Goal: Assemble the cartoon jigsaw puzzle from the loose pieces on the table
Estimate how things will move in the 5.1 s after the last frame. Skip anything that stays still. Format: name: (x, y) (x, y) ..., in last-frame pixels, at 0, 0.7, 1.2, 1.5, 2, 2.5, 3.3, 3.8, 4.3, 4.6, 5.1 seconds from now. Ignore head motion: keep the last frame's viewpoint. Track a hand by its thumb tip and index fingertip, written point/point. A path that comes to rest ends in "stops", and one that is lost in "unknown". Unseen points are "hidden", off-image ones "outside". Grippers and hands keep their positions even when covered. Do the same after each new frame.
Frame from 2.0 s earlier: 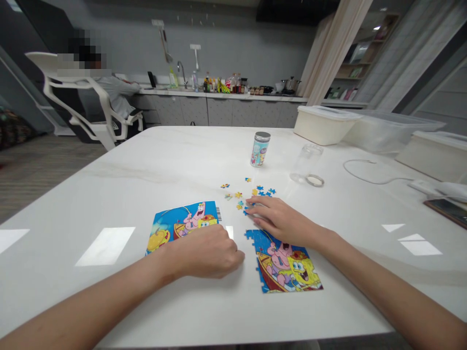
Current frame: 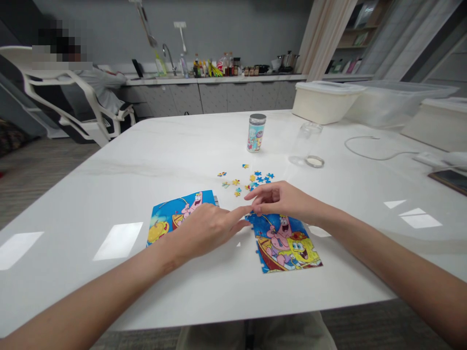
blue puzzle piece: (252, 210) (241, 213) (241, 215) (241, 217) stops
blue puzzle piece: hidden (268, 187) (268, 187) (268, 187) (268, 187) (268, 187) (269, 189) (271, 194) (272, 196) (262, 195) (246, 210)
left hand: (245, 222)/(248, 210) (237, 218)/(235, 211) (236, 218)/(236, 213) (237, 219)/(235, 215) (240, 223)/(237, 220) (240, 226)/(239, 217) (240, 225)/(238, 215) (237, 220)/(233, 212) (216, 215)/(195, 229) (224, 200)/(213, 212) (245, 207)/(241, 215)
right hand: (253, 212)/(245, 203) (282, 212)/(273, 218) (269, 228)/(251, 226) (268, 230)/(253, 230) (269, 231)/(251, 228) (268, 230)/(252, 230) (274, 192)/(269, 188) (276, 194)/(273, 195) (276, 198)/(271, 196) (263, 196)/(263, 194) (249, 208)/(248, 210)

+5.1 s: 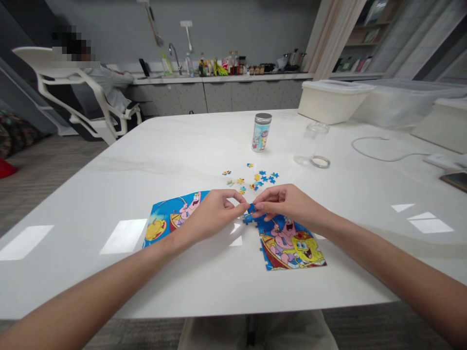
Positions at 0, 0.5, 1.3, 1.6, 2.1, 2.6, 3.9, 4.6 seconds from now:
blue puzzle piece: (251, 208) (240, 218) stops
left hand: (249, 205)/(246, 213) (240, 215)/(235, 221) (240, 215)/(234, 221) (240, 215)/(233, 220) (242, 216)/(234, 220) (242, 213)/(234, 217) (243, 225)/(240, 219) (239, 223)/(238, 217)
right hand: (253, 206)/(253, 208) (262, 226)/(255, 231) (263, 228)/(256, 235) (264, 229)/(256, 235) (264, 229)/(256, 236) (265, 230)/(252, 233) (264, 230)/(254, 234) (265, 216)/(257, 216)

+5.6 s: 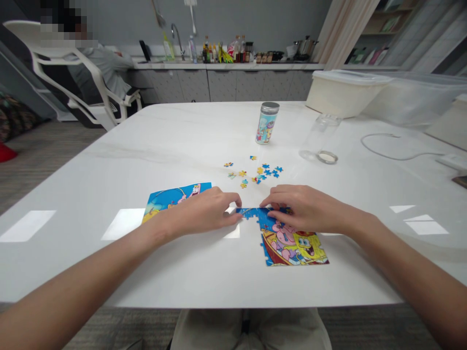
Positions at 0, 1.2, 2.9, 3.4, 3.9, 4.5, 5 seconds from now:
blue puzzle piece with yellow tip: (279, 169) (279, 169) (279, 169) (279, 169) (280, 167) (281, 166) (260, 179)
right hand: (271, 213)/(262, 211) (276, 203)/(280, 205) (284, 180)/(285, 183) (295, 159)/(287, 161) (282, 170)/(279, 169) (280, 171)/(281, 169) (260, 180)/(259, 179)

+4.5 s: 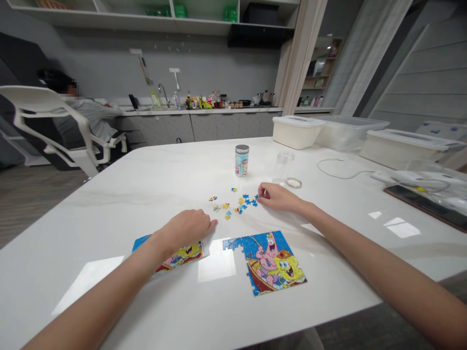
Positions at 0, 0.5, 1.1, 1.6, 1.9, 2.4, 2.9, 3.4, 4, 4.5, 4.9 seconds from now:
blue puzzle piece with yellow tip: (258, 196) (240, 212) (239, 218) (241, 247) (243, 251) (242, 261) (243, 263) stops
left hand: (213, 222)/(201, 228) (231, 214)/(228, 218) (237, 217)/(235, 223) (239, 247)/(239, 250) (245, 254)/(242, 255) (240, 256)/(237, 258) (242, 259)/(238, 261) (243, 262)/(238, 262) (245, 263)/(237, 261) (236, 240)/(228, 241) (228, 253)/(222, 246)
right hand: (260, 199)/(260, 197) (242, 211)/(241, 210) (243, 212)/(241, 212) (249, 247)/(248, 249) (248, 251)/(250, 255) (254, 257)/(259, 257) (255, 266)/(261, 257) stops

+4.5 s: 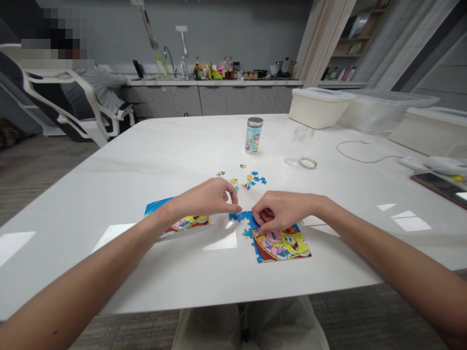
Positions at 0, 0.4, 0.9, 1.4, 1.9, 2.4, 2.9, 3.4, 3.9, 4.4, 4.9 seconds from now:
left hand: (242, 212)/(234, 213) (234, 224)/(228, 217) (232, 206)/(222, 204) (214, 187)/(218, 181) (214, 187)/(218, 186) (213, 188)/(216, 185) (219, 190)/(223, 185) (234, 222)/(236, 216) (239, 225)/(243, 217) (231, 225)/(235, 217) (217, 182)/(216, 180)
right hand: (260, 235)/(267, 230) (261, 235)/(267, 231) (259, 185)/(259, 187) (261, 185)/(258, 181) (262, 227)/(267, 214) (272, 236)/(267, 216) (275, 236)/(266, 220) (276, 236)/(268, 221) (275, 236)/(268, 221) (276, 238)/(269, 220) (262, 189)/(260, 185)

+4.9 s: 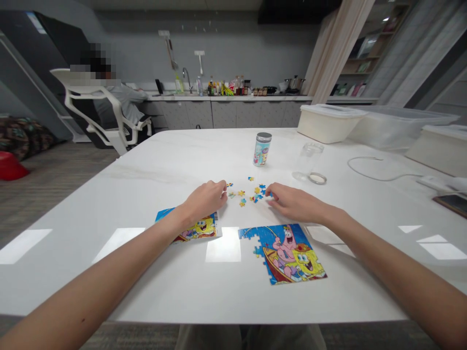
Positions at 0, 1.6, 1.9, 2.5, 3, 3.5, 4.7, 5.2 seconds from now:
left hand: (225, 193)/(225, 190) (225, 196)/(222, 194) (225, 196)/(222, 191) (225, 196)/(224, 189) (226, 197)/(223, 192) (226, 197)/(224, 193) (225, 197)/(221, 199) (225, 197)/(220, 196)
right hand: (270, 203)/(267, 199) (276, 196)/(273, 195) (271, 195)/(264, 189) (266, 201)/(263, 198) (271, 197)/(265, 197) (267, 200)/(260, 199) (268, 200)/(263, 201) (270, 203)/(267, 203)

